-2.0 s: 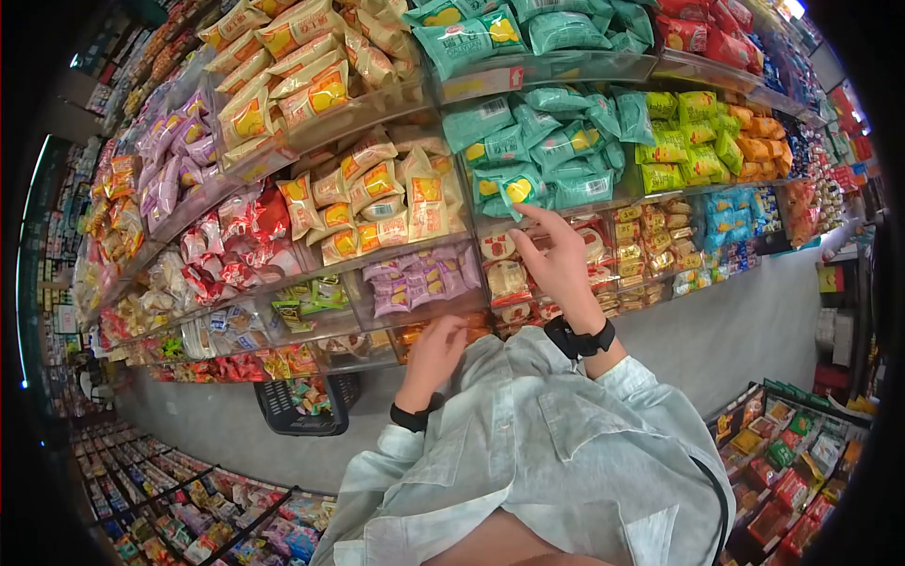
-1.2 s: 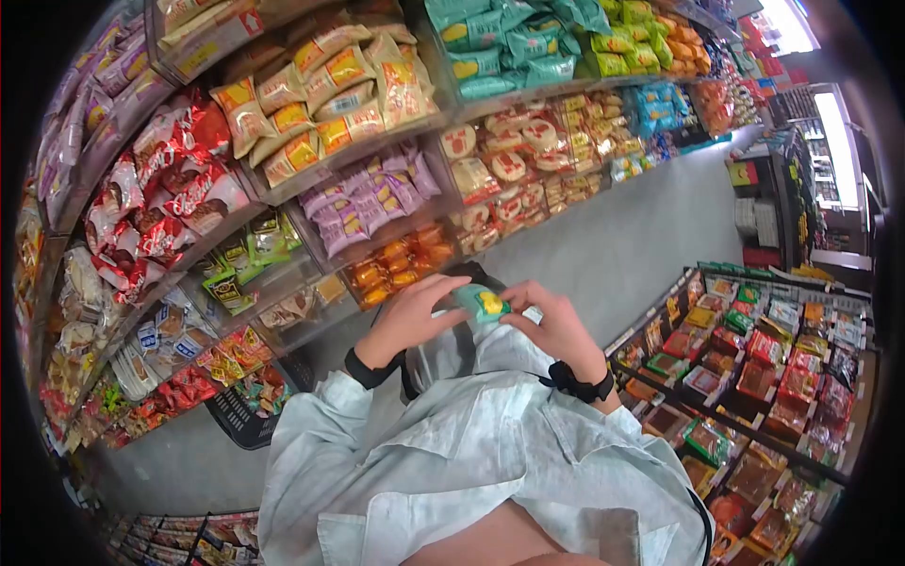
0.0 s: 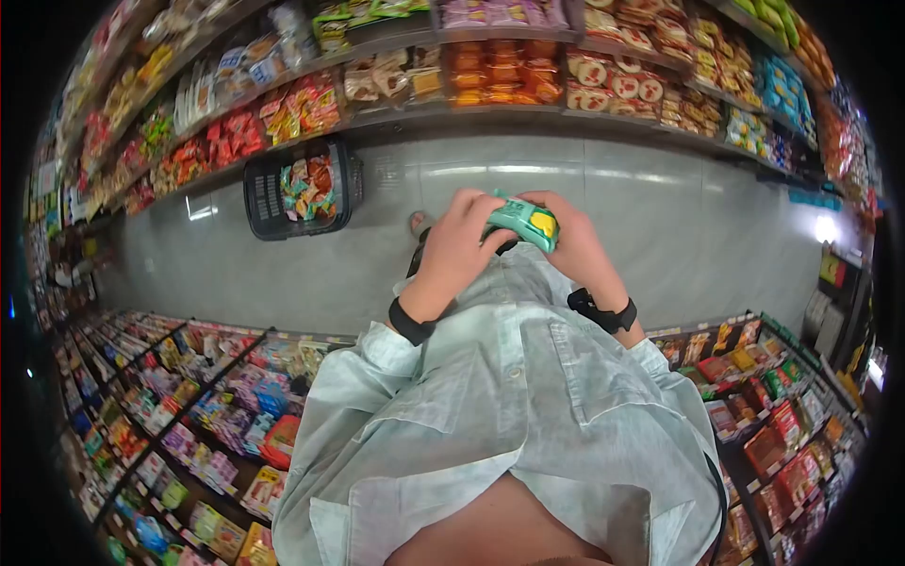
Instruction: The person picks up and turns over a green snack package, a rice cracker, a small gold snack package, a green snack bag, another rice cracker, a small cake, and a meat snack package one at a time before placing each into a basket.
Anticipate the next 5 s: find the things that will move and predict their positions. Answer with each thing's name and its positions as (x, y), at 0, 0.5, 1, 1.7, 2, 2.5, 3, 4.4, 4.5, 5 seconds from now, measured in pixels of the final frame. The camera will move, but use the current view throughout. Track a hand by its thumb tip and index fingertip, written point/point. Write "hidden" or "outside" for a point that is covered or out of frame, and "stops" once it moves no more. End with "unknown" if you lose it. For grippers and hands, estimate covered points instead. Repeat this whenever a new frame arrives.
teal snack package with yellow cake picture: (522, 221) (404, 224) (355, 224) (248, 191) (248, 191) (248, 191) (248, 191) hidden hidden hidden
left hand: (512, 235)/(499, 205) (311, 286)/(292, 271) (267, 298)/(251, 278) (174, 251)/(173, 256) (203, 223)/(201, 220) (267, 266)/(266, 258) (285, 247)/(286, 237) (618, 143)/(622, 140) (615, 107)/(624, 100) (634, 28)/(624, 2)
right hand: (530, 231)/(525, 198) (328, 280)/(322, 235) (260, 258)/(255, 238) (199, 165)/(216, 165) (225, 175)/(235, 172) (276, 251)/(282, 242) (340, 268)/(347, 255) (629, 178)/(632, 173) (638, 163)/(642, 158) (672, 130)/(672, 126)

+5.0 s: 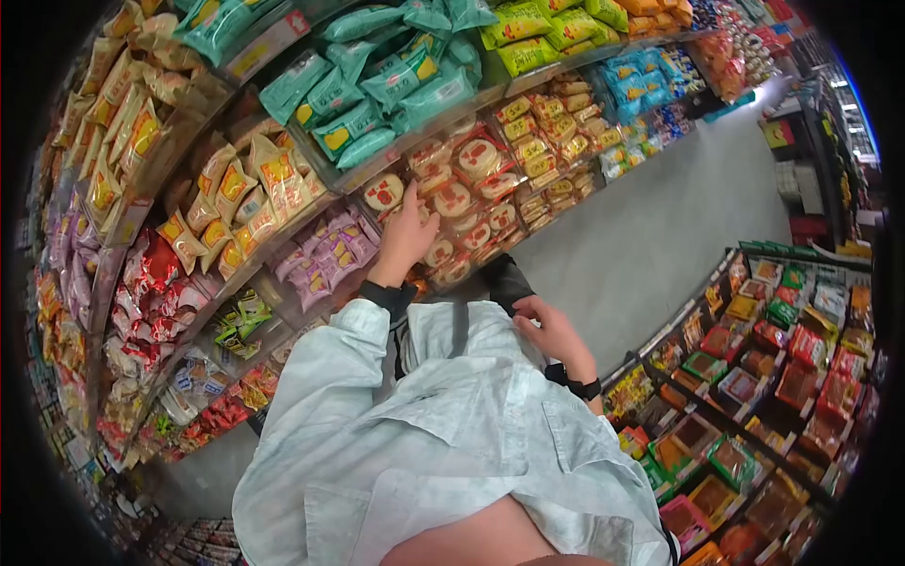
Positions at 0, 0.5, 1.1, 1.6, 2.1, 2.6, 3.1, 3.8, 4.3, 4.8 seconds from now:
round rice cracker in red and clear wrapper: hidden (460, 197) (470, 367) (454, 490) (399, 520) (318, 511) hidden hidden hidden hidden
left hand: (434, 216)/(412, 182) (476, 242)/(446, 216) (476, 396)/(431, 387) (479, 497)/(457, 499) (420, 526)/(417, 528) (332, 526)/(330, 528) (262, 503)/(259, 502) (303, 485)/(295, 474) (362, 470)/(354, 454) (436, 433)/(436, 413)
right hand: (516, 320)/(518, 306) (524, 233)/(515, 222) (478, 344)/(458, 341) (435, 486)/(433, 479) (382, 517)/(384, 512) (300, 508)/(303, 502) (293, 484)/(301, 483) (349, 508)/(349, 505) (389, 476)/(391, 471) (463, 453)/(464, 444)

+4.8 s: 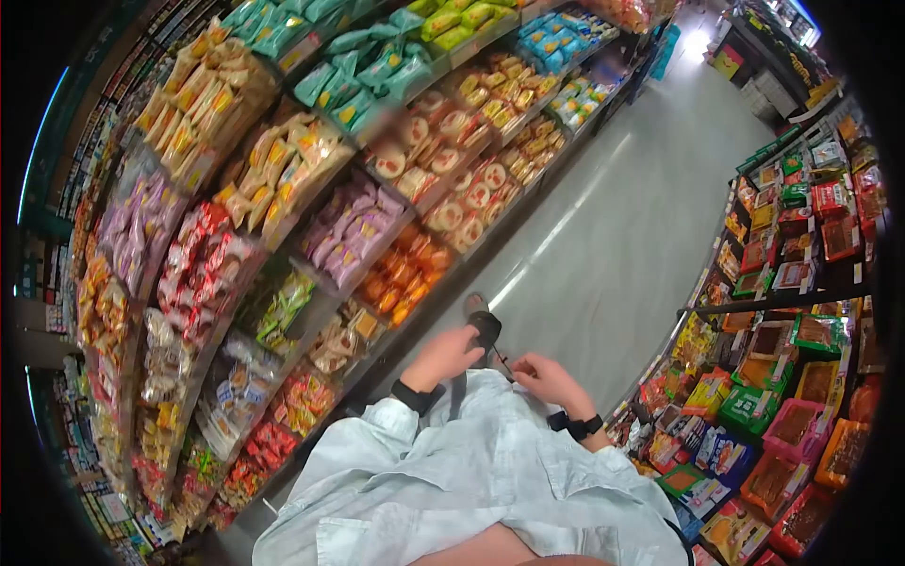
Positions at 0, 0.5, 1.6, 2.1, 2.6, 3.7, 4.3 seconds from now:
teal snack package with yellow cake picture: (406, 21) (406, 21) (406, 21) (416, 13) (448, 126) (426, 481) (327, 489)
left hand: (480, 353)/(475, 335) (466, 232)/(460, 223) (501, 251)/(487, 261) (508, 267)/(493, 275) (558, 367)/(532, 371) (435, 477)/(414, 498) (334, 511)/(321, 522)
right hand: (516, 376)/(516, 368) (523, 225)/(524, 223) (418, 26)/(413, 21) (423, 16)/(420, 9) (461, 118)/(460, 114) (398, 494)/(401, 489) (305, 482)/(317, 477)

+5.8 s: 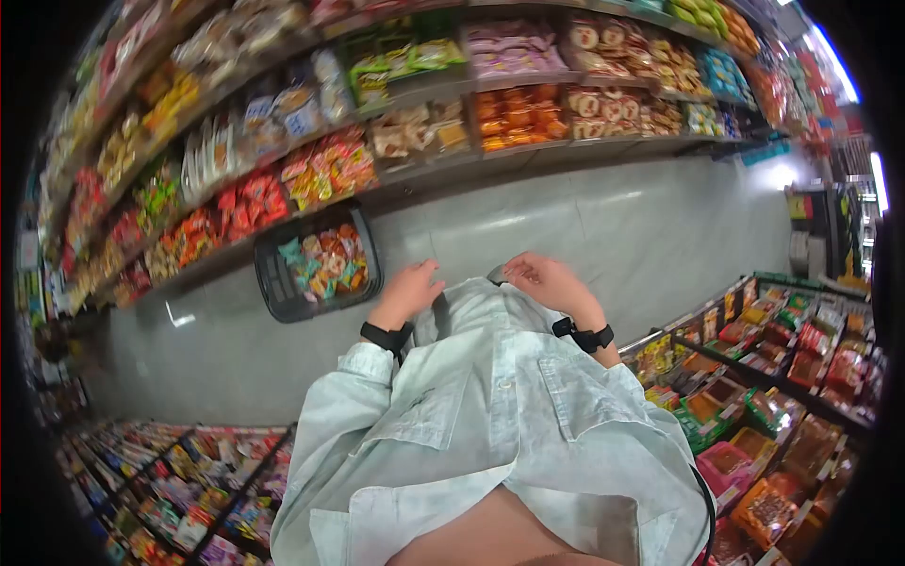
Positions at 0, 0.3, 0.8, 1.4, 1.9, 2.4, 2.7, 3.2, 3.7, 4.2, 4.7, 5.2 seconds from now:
round rice cracker in red and clear wrapper: hidden hidden hidden (657, 60) (648, 74) (643, 98) (640, 116) (589, 208) (524, 250) (447, 261) (347, 262) (347, 262)
left hand: (441, 285)/(434, 268) (489, 258)/(481, 242) (569, 199)/(560, 189) (609, 73)/(603, 67) (655, 77)/(644, 66) (676, 91)/(668, 82) (673, 102)/(658, 78) (654, 243)/(633, 239) (587, 278)/(568, 292) (451, 259)/(431, 280) (269, 296)/(267, 308) (335, 275)/(332, 276)
right hand: (515, 278)/(511, 268) (579, 272)/(576, 259) (622, 245)/(620, 236) (656, 161)/(653, 158) (675, 100)/(669, 94) (673, 80)/(670, 81) (671, 91)/(666, 81) (634, 201)/(618, 189) (547, 265)/(532, 257) (393, 254)/(388, 251) (351, 191)/(369, 199) (417, 263)/(419, 257)

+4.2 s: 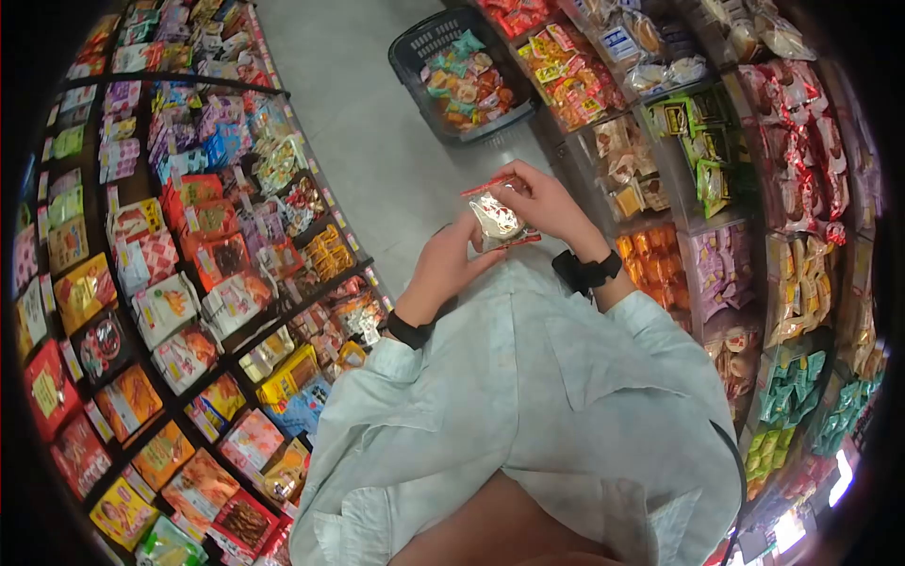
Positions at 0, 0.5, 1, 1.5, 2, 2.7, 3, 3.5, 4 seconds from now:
round rice cracker in red and clear wrapper: (498, 215) (473, 108) (473, 108) (473, 108) hidden hidden hidden hidden hidden
round rice cracker in red and clear wrapper: (724, 363) (724, 363) (724, 363) (724, 363) (724, 363) (724, 363) (724, 363) (722, 392) (689, 397)
left hand: (503, 253)/(476, 236) (412, 51)/(397, 53) (456, 117)/(454, 113) (495, 163)/(498, 157) (597, 316)/(603, 309) (699, 372)/(702, 369) (718, 365)/(733, 359) (722, 404)/(729, 393) (673, 439)/(686, 427)
right hand: (495, 190)/(497, 180) (558, 128)/(552, 148) (491, 212)/(497, 211) (511, 255)/(521, 251) (576, 354)/(582, 348) (626, 416)/(625, 411) (648, 421)/(647, 417) (696, 428)/(695, 420) (696, 428)/(698, 413)

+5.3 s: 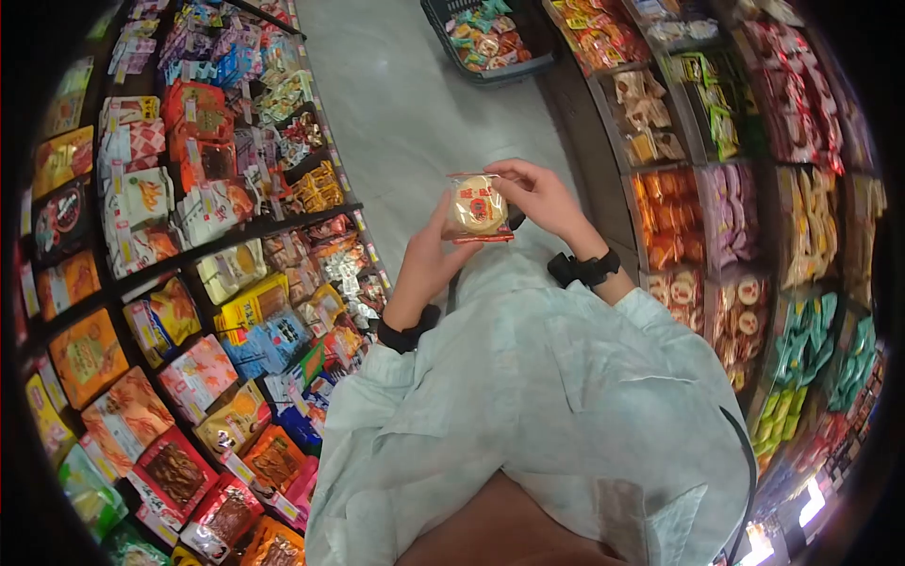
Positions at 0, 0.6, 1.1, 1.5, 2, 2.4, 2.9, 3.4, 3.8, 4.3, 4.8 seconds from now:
round rice cracker in red and clear wrapper: (478, 207) (510, 68) outside outside hidden hidden hidden hidden hidden hidden hidden
small gold snack package: hidden hidden hidden hidden hidden hidden hidden hidden hidden (726, 401) (708, 414)
left hand: (477, 247)/(441, 186) (494, 60)/(472, 13) outside (506, 11)/(515, 10) (562, 49)/(570, 49) (586, 177)/(597, 176) (660, 286)/(664, 286) (725, 306)/(732, 311) (719, 334)/(725, 327) (696, 355)/(701, 344) (632, 362)/(640, 351)
right hand: (497, 184)/(490, 176) (537, 36)/(533, 31) (563, 14)/(558, 29) (525, 57)/(526, 62) (571, 114)/(573, 115) (625, 230)/(625, 227) (633, 342)/(631, 342) (687, 364)/(684, 361) (716, 374)/(714, 368) (716, 400)/(728, 402) (707, 413)/(714, 417)

